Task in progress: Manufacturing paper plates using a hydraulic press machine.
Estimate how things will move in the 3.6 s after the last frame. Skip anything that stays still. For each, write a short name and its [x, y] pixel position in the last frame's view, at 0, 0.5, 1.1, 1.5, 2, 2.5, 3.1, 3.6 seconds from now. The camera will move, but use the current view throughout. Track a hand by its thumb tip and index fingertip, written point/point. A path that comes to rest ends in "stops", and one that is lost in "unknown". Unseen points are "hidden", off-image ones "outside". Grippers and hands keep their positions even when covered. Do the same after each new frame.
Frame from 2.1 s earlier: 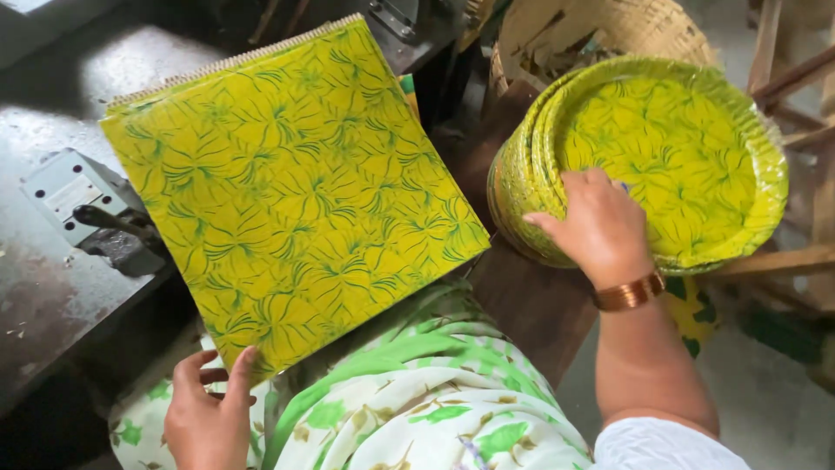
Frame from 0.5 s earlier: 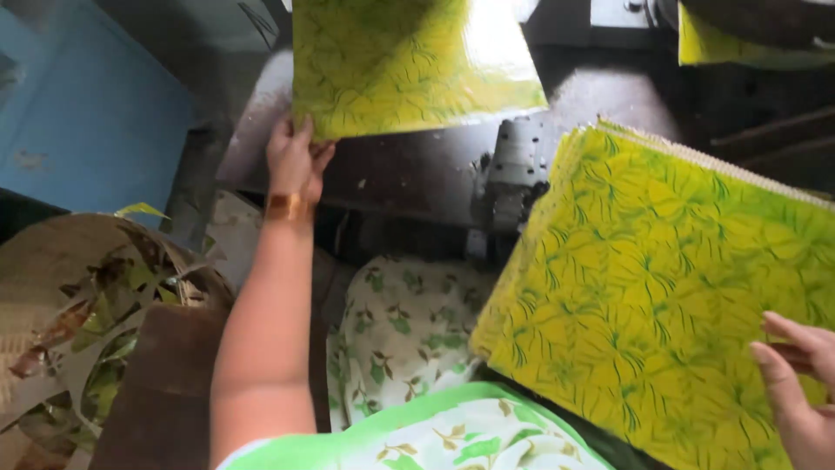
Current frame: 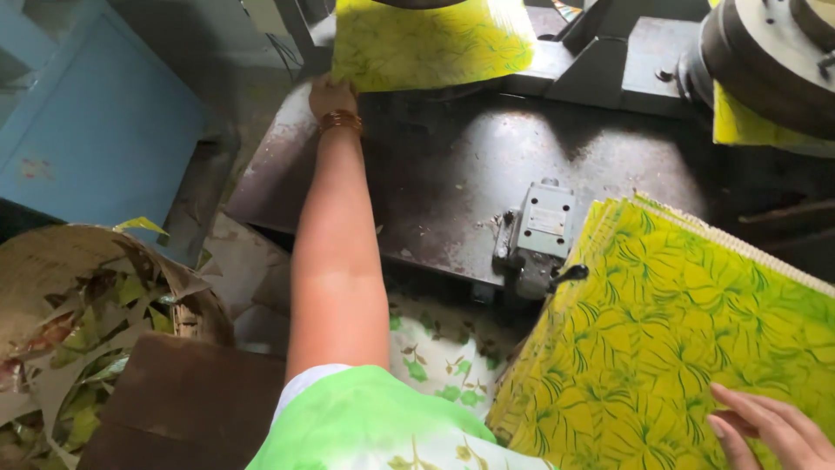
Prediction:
yellow-green leaf-print sheet: [431, 39] [435, 41] [417, 55] [417, 93] stops
black-knobbed valve lever: [571, 274] [571, 274] [551, 297] [551, 297] [549, 316] [552, 329] [547, 325] [541, 322]
left hand: [345, 76]/[340, 74] [339, 78]/[326, 73] [328, 82]/[320, 83] [317, 96]/[300, 96] [410, 238]/[403, 225] [439, 262]/[433, 248] stops
right hand: [716, 418]/[717, 390] [582, 277]/[568, 238] [530, 333]/[518, 324] [529, 331]/[517, 324] [525, 334]/[516, 336] [531, 338]/[524, 342] [526, 335]/[519, 339] [520, 333]/[512, 336]

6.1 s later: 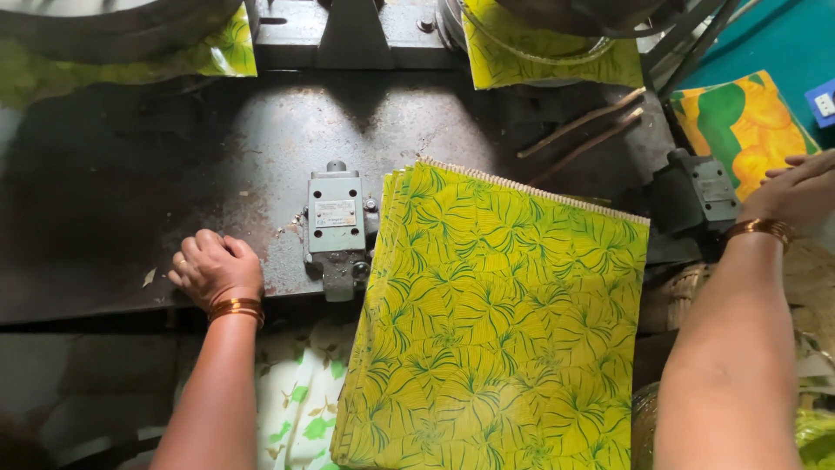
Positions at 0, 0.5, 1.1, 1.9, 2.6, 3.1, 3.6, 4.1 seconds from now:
round yellow-green paper plate: [548, 33] [548, 33] [548, 33] [426, 156] outside outside outside hidden
curved yellow paper offcut: hidden hidden hidden [525, 77] [525, 77] [546, 98] [400, 100] [306, 156]
black-knobbed valve lever: hidden [783, 213] [808, 240] [808, 240] [808, 240] hidden hidden hidden
left hand: [226, 241]/[217, 247] [225, 239]/[216, 247] [232, 249]/[220, 253] [229, 245]/[217, 247] [249, 231]/[235, 228] [246, 252]/[233, 254] [257, 244]/[245, 247] [252, 244]/[239, 248]
right hand: outside/[819, 156] [813, 143]/[774, 166] [601, 126]/[609, 123] [450, 230]/[440, 217] outside [491, 145]/[488, 140] [386, 166]/[357, 120] [365, 169]/[333, 120]

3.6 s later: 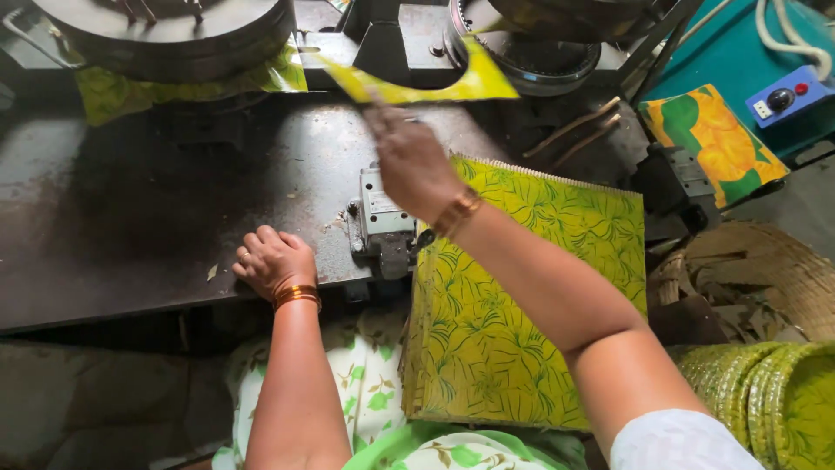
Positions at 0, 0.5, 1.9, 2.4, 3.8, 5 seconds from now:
yellow-green leaf-print sheet: [522, 307] [522, 307] [522, 307] [522, 307] [535, 260] [568, 138]
curved yellow paper offcut: [424, 89] [340, 143] [359, 170] [341, 173] [319, 162] [319, 162]
left hand: [282, 234]/[271, 237] [277, 234]/[265, 238] [279, 238]/[268, 240] [277, 239]/[266, 240] [429, 371]/[408, 330] [324, 236]/[321, 225]
right hand: [415, 145]/[386, 108] [391, 152]/[362, 110] [421, 91]/[409, 82] [362, 106]/[319, 55] [623, 292]/[637, 280] [609, 225]/[605, 245]

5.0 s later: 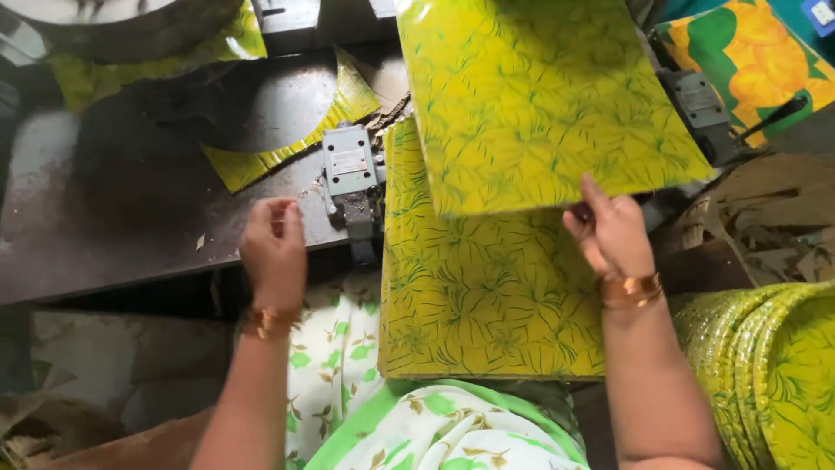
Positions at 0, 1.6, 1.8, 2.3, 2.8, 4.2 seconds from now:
yellow-green leaf-print sheet: [548, 91] hidden hidden [531, 15] [533, 3] [520, 9]
black-knobbed valve lever: [785, 111] hidden hidden hidden hidden [737, 148]
left hand: [295, 209]/[292, 199] [276, 198]/[275, 214] [276, 198]/[274, 213] [277, 196]/[276, 210] [278, 193]/[276, 207] [281, 188]/[278, 200]
right hand: [592, 180]/[588, 201] [508, 31]/[511, 21] [510, 26]/[511, 20] [518, 30]/[513, 9] [517, 33]/[523, 14] [758, 136]/[763, 144]

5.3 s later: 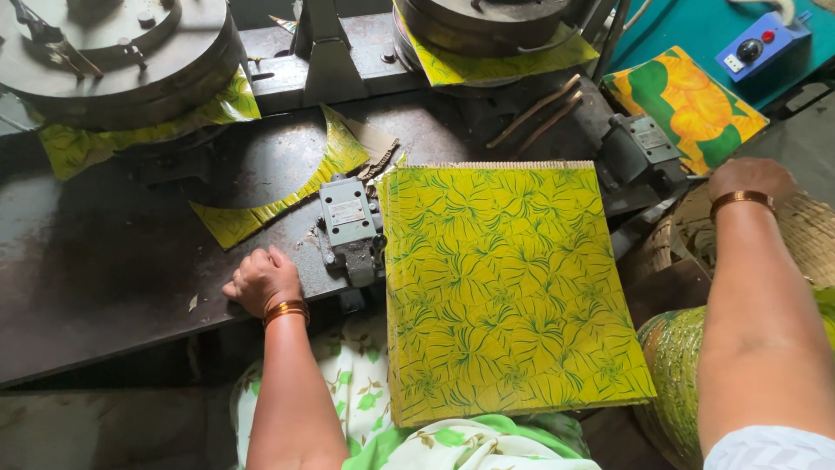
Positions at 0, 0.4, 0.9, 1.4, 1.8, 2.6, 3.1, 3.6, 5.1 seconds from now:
round yellow-green paper plate: hidden hidden hidden hidden hidden hidden hidden [134, 64] [345, 105]
curved yellow paper offcut: hidden hidden hidden hidden hidden [171, 166] [222, 239] [211, 207] [211, 207]
black-knobbed valve lever: [380, 243] [380, 243] [380, 243] [380, 243] [373, 243] [363, 244] [366, 250] [365, 248] [366, 254]
left hand: [273, 249]/[270, 261] [273, 248]/[270, 261] [270, 243]/[267, 255] [267, 249]/[269, 259] [265, 238]/[266, 255] [233, 192]/[243, 196] [254, 246]/[256, 252] [168, 93]/[171, 88] [263, 240]/[238, 209]
right hand: [738, 160]/[745, 176] [739, 168]/[742, 173] [742, 158]/[749, 169] [514, 122]/[518, 118] [291, 194]/[299, 171] [305, 179]/[320, 185] [305, 179]/[324, 184] [307, 178]/[323, 185] [443, 210]/[443, 197]

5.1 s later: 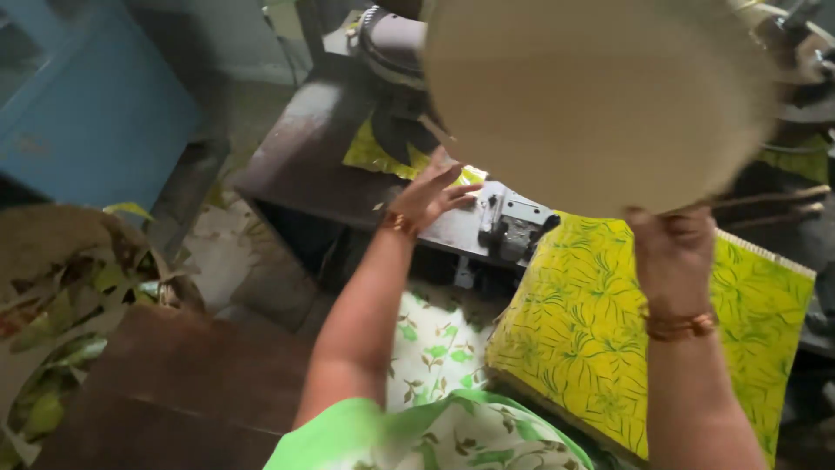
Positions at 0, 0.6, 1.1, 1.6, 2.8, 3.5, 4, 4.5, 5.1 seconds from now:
yellow-green leaf-print sheet: [626, 339] [626, 339] [626, 339] [626, 339] [658, 298] [649, 266] [649, 279] [665, 283] [436, 130]
round yellow-green paper plate: [594, 91] [828, 191] outside outside outside hidden hidden hidden hidden
curved yellow paper offcut: [472, 123] [472, 123] [544, 176] [520, 135] [520, 135] [520, 135] [520, 135] [520, 135] hidden
left hand: [454, 171]/[441, 145] [474, 119]/[477, 99] [559, 179]/[565, 187] [427, 172]/[426, 171] [536, 341]/[523, 291] [530, 297]/[537, 253] [518, 308]/[508, 274] [517, 298]/[505, 274] [303, 153]/[307, 144]
right hand: [626, 212]/[635, 200] outside outside outside [753, 456]/[771, 464] [711, 425]/[752, 400] [689, 450]/[744, 413] [772, 440]/[809, 425] [646, 299]/[644, 256]

